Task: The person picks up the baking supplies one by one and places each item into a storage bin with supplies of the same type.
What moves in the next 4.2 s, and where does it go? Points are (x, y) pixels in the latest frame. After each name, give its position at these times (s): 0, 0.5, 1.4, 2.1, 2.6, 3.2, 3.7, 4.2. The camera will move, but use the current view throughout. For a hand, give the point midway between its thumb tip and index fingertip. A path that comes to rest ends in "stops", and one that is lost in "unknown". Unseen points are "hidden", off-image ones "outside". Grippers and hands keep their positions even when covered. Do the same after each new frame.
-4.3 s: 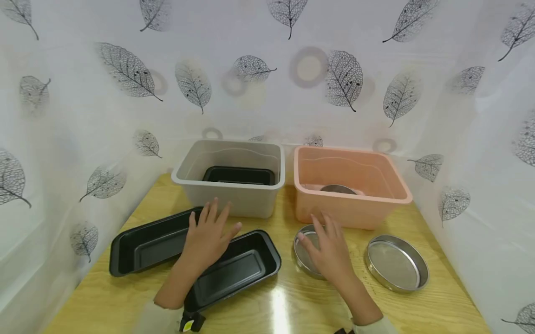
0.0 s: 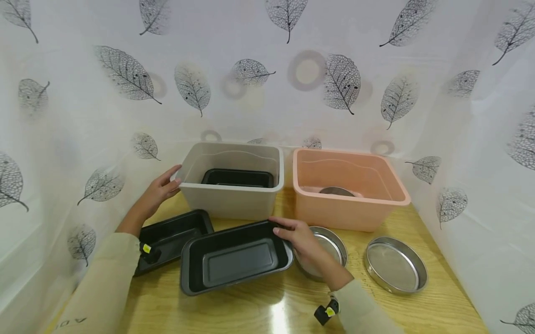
black loaf pan: (237, 257) (239, 240) (245, 196) (246, 160) (238, 161) (235, 161) (232, 168) (234, 171)
right hand: (270, 225) (275, 209) (284, 175) (283, 144) (269, 143) (258, 144) (252, 149) (251, 152)

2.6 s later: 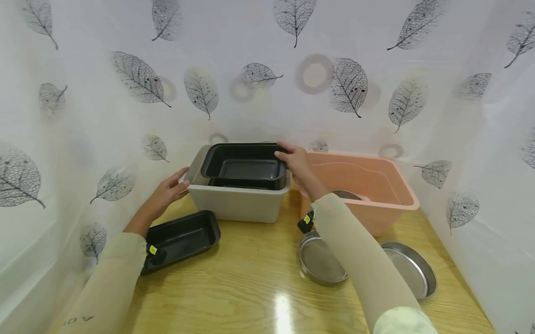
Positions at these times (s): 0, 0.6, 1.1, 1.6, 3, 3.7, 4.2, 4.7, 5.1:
black loaf pan: (245, 163) (242, 163) (239, 170) (240, 173) (241, 181) stops
right hand: (276, 145) (265, 147) (258, 152) (258, 154) (256, 151) (256, 175) (242, 206) (228, 220) (219, 220)

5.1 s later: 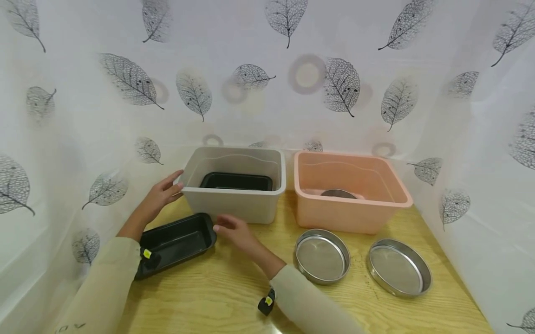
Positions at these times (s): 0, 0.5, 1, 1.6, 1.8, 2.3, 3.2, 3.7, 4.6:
black loaf pan: (169, 245) (169, 245) (169, 246) (169, 246) (169, 246) (173, 248) (187, 253) (204, 249) (239, 237)
right hand: (215, 223) (208, 225) (203, 224) (202, 223) (202, 224) (206, 225) (225, 230) (243, 228) (277, 221)

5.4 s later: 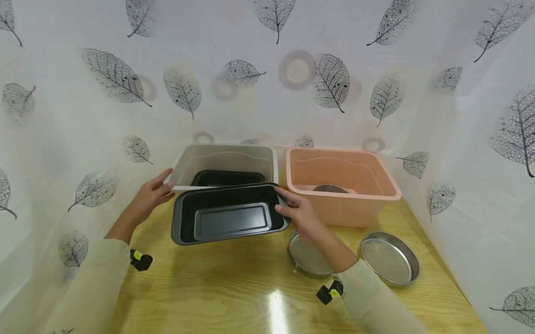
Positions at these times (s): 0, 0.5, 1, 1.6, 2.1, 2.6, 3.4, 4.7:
black loaf pan: (231, 214) (231, 179) (236, 159) (230, 158) (227, 159) (224, 169) (225, 173) (227, 179)
right hand: (274, 197) (277, 168) (276, 150) (264, 147) (256, 149) (250, 153) (246, 157) (270, 152)

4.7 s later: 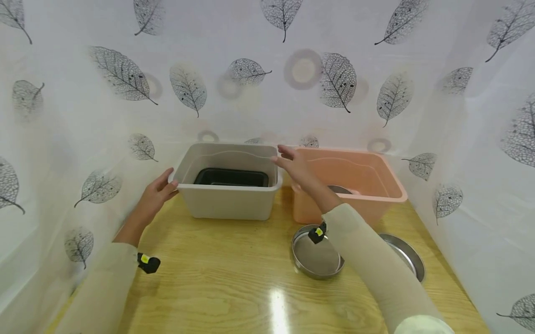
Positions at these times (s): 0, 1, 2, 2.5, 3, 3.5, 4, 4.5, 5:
round metal sieve: (318, 252) (318, 252) (318, 252) (318, 252) (325, 251) (322, 249) (335, 240) (343, 206) (342, 178)
left hand: (172, 175) (187, 208) (279, 229) (299, 233) (304, 241) (303, 238) (310, 229) (314, 194) (316, 169)
right hand: (275, 151) (346, 165) (398, 186) stops

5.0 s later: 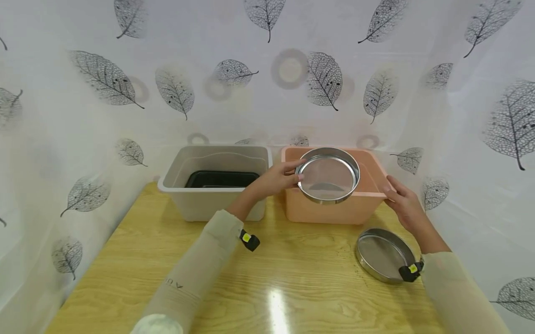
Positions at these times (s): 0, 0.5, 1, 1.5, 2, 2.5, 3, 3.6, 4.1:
round metal sieve: (328, 175) (329, 161) (328, 168) (327, 175) (325, 179) (330, 182) stops
left hand: (306, 168) (310, 155) (315, 159) (318, 166) (318, 171) (326, 160) (336, 169) (352, 195) (354, 220)

